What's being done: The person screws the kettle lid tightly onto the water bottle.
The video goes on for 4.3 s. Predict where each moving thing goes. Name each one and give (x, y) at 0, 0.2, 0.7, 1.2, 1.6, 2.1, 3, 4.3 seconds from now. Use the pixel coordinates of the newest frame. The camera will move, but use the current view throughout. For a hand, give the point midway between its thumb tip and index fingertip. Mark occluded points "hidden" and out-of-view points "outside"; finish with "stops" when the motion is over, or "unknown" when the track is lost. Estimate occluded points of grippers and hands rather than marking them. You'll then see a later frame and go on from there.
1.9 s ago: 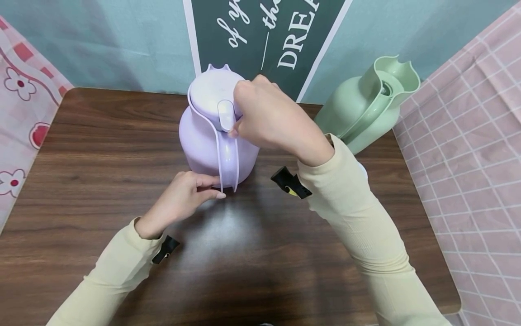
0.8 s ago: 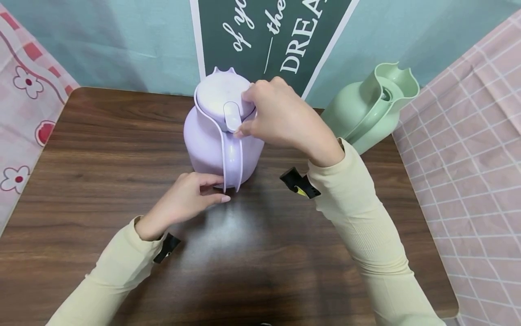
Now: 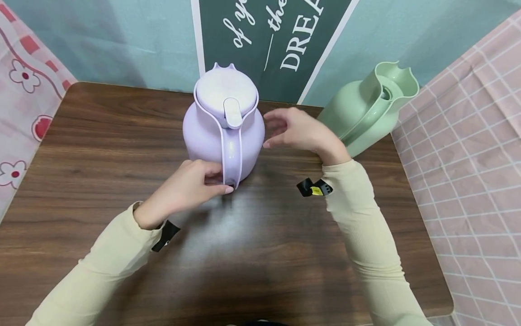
purple thermos lid: (226, 93) (226, 93) (226, 93) (226, 93) (226, 93) (224, 93) (176, 86) (129, 57)
purple thermos jug: (224, 133) (223, 133) (224, 134) (224, 133) (224, 133) (223, 132) (184, 128) (150, 107)
left hand: (232, 189) (232, 189) (231, 188) (231, 188) (231, 188) (230, 188) (183, 186) (136, 161)
right hand: (268, 130) (264, 146) (257, 156) (257, 157) (256, 157) (255, 158) (223, 157) (190, 135)

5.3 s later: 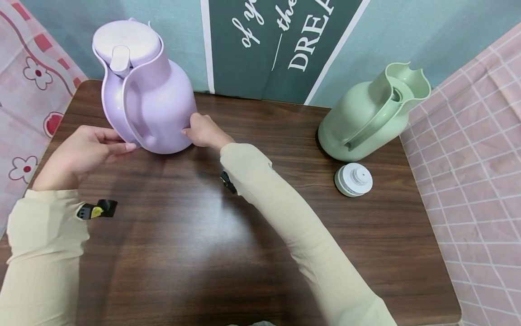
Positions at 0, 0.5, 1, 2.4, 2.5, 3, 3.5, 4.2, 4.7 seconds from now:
left hand: (136, 144) (134, 142) (135, 143) (181, 170) (185, 171) (201, 174) (217, 178) (231, 184) (236, 185)
right hand: (188, 130) (187, 123) (191, 125) (284, 157) (289, 158) (312, 163) (339, 160) (362, 139) (361, 133)

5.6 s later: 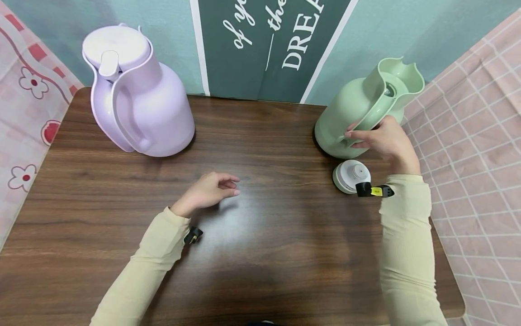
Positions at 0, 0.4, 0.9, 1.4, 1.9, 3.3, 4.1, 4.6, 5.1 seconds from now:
green thermos jug: (367, 109) (367, 108) (366, 109) (365, 110) (361, 110) (330, 117) (314, 123) (300, 128) (287, 132)
left hand: (243, 187) (250, 184) (252, 181) (250, 181) (250, 179) (260, 162) (271, 155) (268, 151) (258, 149)
right hand: (354, 131) (354, 129) (351, 127) (344, 127) (342, 130) (321, 150) (308, 163) (296, 174) (284, 184)

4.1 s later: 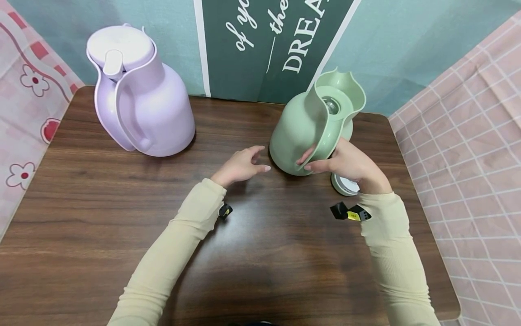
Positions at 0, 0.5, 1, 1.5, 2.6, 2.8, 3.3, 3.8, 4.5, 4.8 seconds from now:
green thermos jug: (314, 125) (301, 130) (288, 133) (279, 136) (264, 132) stops
left hand: (271, 156) (269, 152) (259, 150) (252, 151) (240, 149) (239, 149) (239, 157) (234, 173) (259, 187) (266, 193)
right hand: (308, 164) (296, 175) (284, 185) (277, 189) (262, 185) (260, 185) (259, 186) (267, 187) (295, 183) (305, 182)

